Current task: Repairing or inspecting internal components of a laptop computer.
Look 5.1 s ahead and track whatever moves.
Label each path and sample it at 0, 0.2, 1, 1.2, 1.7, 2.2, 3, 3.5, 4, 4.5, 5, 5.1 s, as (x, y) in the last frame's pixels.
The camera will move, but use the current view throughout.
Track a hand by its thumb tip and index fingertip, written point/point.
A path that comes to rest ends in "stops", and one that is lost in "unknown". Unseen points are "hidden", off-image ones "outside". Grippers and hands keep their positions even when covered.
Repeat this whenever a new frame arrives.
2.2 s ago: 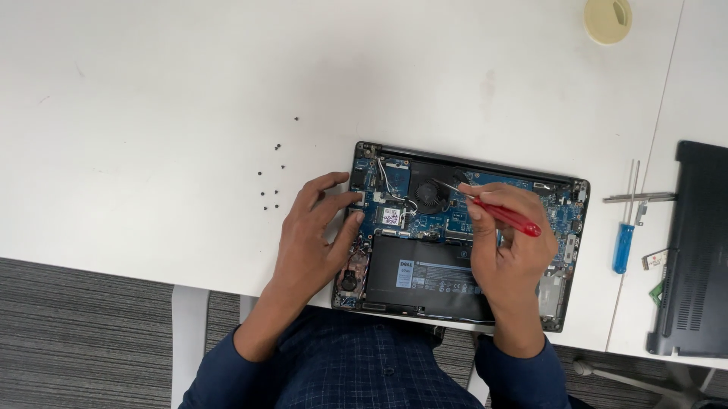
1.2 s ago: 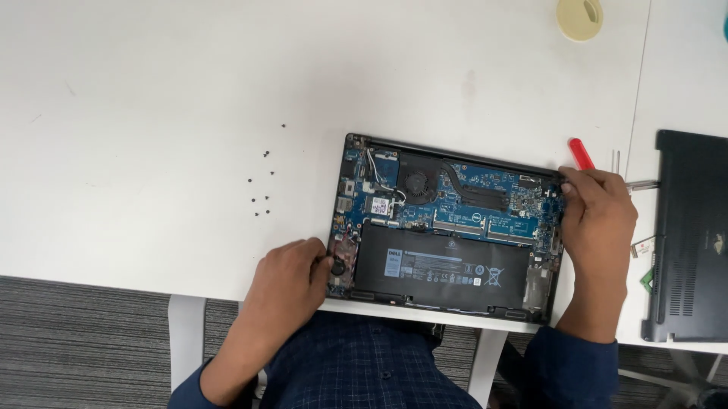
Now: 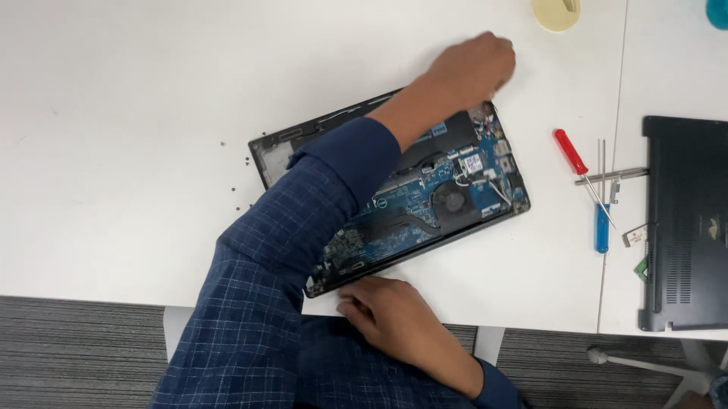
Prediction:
open laptop with exposed motherboard: (389, 195) (391, 189) (404, 196) (418, 210) (425, 190) (420, 205) stops
left hand: (488, 87)/(494, 80) (517, 122)/(535, 88) (322, 224)/(287, 189) (335, 233)/(308, 198) (335, 189)/(312, 152) (356, 215)/(319, 164) (396, 238)/(351, 174) (403, 239)/(365, 177) (401, 236)/(365, 177) (354, 220)/(319, 168) (327, 227)/(329, 179) (334, 230)/(339, 182)
right hand: (345, 307)/(345, 297) (415, 250)/(413, 239) (521, 204)/(533, 185) (533, 224)/(545, 206) (534, 236)/(547, 218) (527, 223)/(560, 203) (485, 221)/(513, 192) (441, 218)/(463, 185) (445, 218)/(464, 185) (458, 217)/(477, 186) (510, 214)/(519, 195) (508, 213)/(517, 196)

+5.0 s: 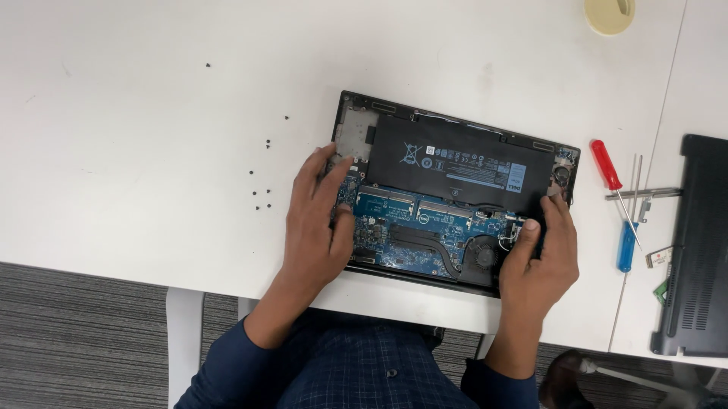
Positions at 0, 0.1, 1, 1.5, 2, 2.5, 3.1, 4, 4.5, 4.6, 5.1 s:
left hand: (338, 210)/(346, 158) (345, 213)/(357, 162) (353, 216)/(365, 175) (361, 220)/(360, 172) (369, 226)/(363, 169) (236, 130)/(226, 98) (205, 73)/(210, 74) (271, 133)/(282, 111) (288, 183)/(296, 151) (291, 177)/(298, 142) (301, 191)/(311, 167)
right hand: (538, 217)/(550, 197) (536, 216)/(547, 198) (531, 219)/(539, 198) (529, 222)/(536, 197) (523, 221)/(534, 196) (522, 221)/(534, 198) (521, 220)/(532, 196) (527, 221)/(536, 195) stops

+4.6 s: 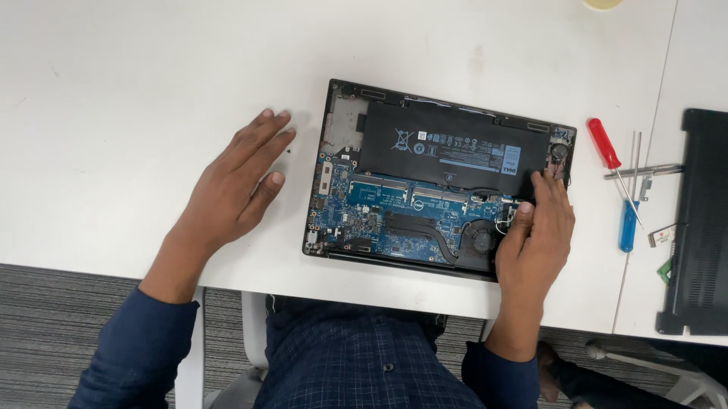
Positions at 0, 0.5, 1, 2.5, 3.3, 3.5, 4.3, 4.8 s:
red-handled screwdriver: (617, 172) (617, 172) (617, 172) (619, 165) (659, 230) (635, 236) (627, 236) (608, 232)
left hand: (284, 166)/(290, 130) (295, 180)/(304, 156) (296, 196)/(303, 169) (249, 184)/(249, 179) (246, 183)/(245, 180) (246, 185)/(247, 183) (244, 188)/(238, 175) (274, 192)/(266, 178)
right hand: (529, 203)/(536, 175) (528, 203)/(536, 176) (528, 203)/(537, 177) (610, 168)/(621, 150) (680, 243)/(680, 242) (653, 243)/(659, 244) (643, 248)/(717, 265) (616, 243)/(706, 259)

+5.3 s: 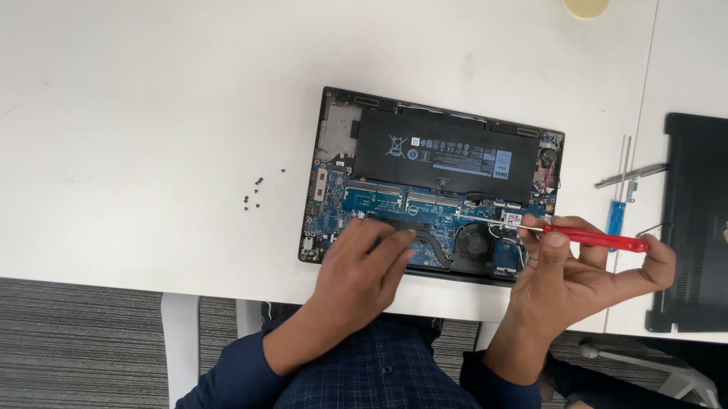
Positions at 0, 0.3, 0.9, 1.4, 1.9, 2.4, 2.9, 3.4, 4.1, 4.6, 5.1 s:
red-handled screwdriver: (548, 231) (527, 241) (625, 237) (569, 220) (572, 215) (567, 247) stops
black laptop bottom cover: (694, 222) (694, 222) (694, 222) (694, 222) (694, 222) (694, 222) outside outside outside outside outside
left hand: (407, 251)/(409, 232) (412, 270)/(409, 248) (396, 265)/(393, 256) (304, 216)/(302, 209) (286, 216)/(277, 226) (299, 219)/(290, 227) (299, 219)/(290, 227) (304, 214)/(295, 218) (675, 183)/(672, 150) (691, 162)/(668, 137) outside/(705, 121)
right hand: (548, 224)/(639, 244) (538, 233)/(622, 240) (617, 242)/(658, 232) (560, 216)/(580, 215) (574, 223)/(593, 225) (648, 273)/(660, 265) (677, 300)/outside (663, 319)/outside (667, 339)/(727, 370) (629, 331)/(665, 348) (705, 348)/outside

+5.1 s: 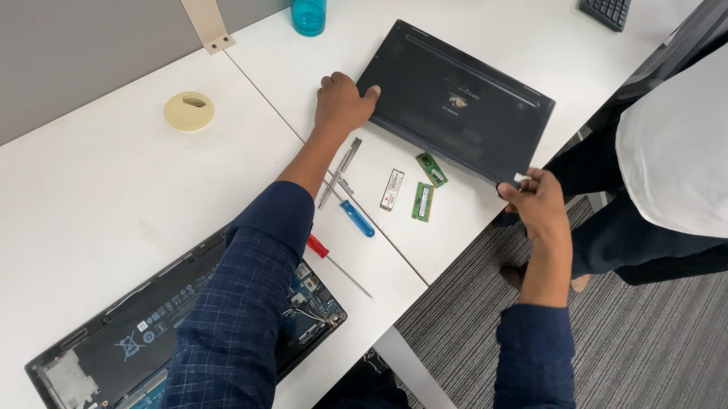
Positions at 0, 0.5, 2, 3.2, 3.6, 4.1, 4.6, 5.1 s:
black laptop bottom cover: (455, 105) (429, 73) (83, 297) stops
white-labelled SSD stick: (391, 190) (391, 190) hidden (203, 247) outside outside outside outside
green RAM module: (432, 169) (432, 169) (441, 158) (337, 242) (207, 371) (235, 350) (209, 346) (191, 360)
green RAM module: (422, 201) (422, 201) (422, 201) (297, 223) (118, 402) outside outside outside
left hand: (376, 91)/(341, 90) (361, 82)/(327, 84) (400, 177)/(393, 169) (199, 225)/(233, 217) outside/(93, 368) outside/(137, 406) (145, 406)/(131, 376) outside/(119, 375)
right hand: (499, 185)/(525, 172) (481, 144)/(501, 125) (427, 154)/(443, 150) (318, 222)/(304, 207) (175, 349)/(145, 339) (184, 374)/(178, 355) (164, 365)/(158, 315) (165, 342)/(134, 340)

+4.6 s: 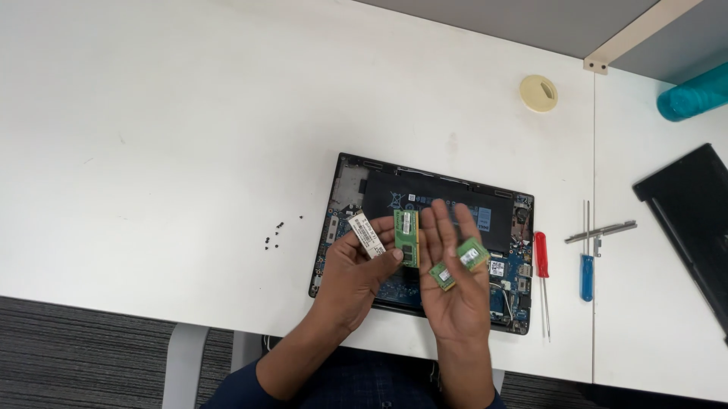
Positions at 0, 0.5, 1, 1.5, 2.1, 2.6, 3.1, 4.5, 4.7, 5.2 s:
white-labelled SSD stick: (367, 235) (407, 238) (393, 237) (391, 245) (504, 244) (457, 244) (446, 251) (417, 262) (423, 279) (431, 293)
green RAM module: (460, 264) (438, 253) (484, 234) (469, 220) (492, 225) stops
green RAM module: (406, 237) (416, 241) (471, 234) (451, 252) (463, 245) stops
left hand: (399, 252)/(399, 224) (416, 273)/(407, 219) (395, 252)/(399, 232) (395, 252)/(396, 246) (373, 243)/(362, 208) (392, 245)/(396, 222) (395, 250)/(391, 219) (408, 262)/(394, 242) (418, 286)/(412, 263) (435, 315)/(435, 319)
right hand: (448, 248)/(453, 210) (455, 234)/(421, 206) (470, 232)/(480, 201) (467, 239)/(475, 219) (496, 258)/(501, 251) (468, 256)/(474, 250) (456, 264)/(458, 253) (453, 285)/(456, 266) (462, 277)/(460, 260) (442, 280)/(448, 266)

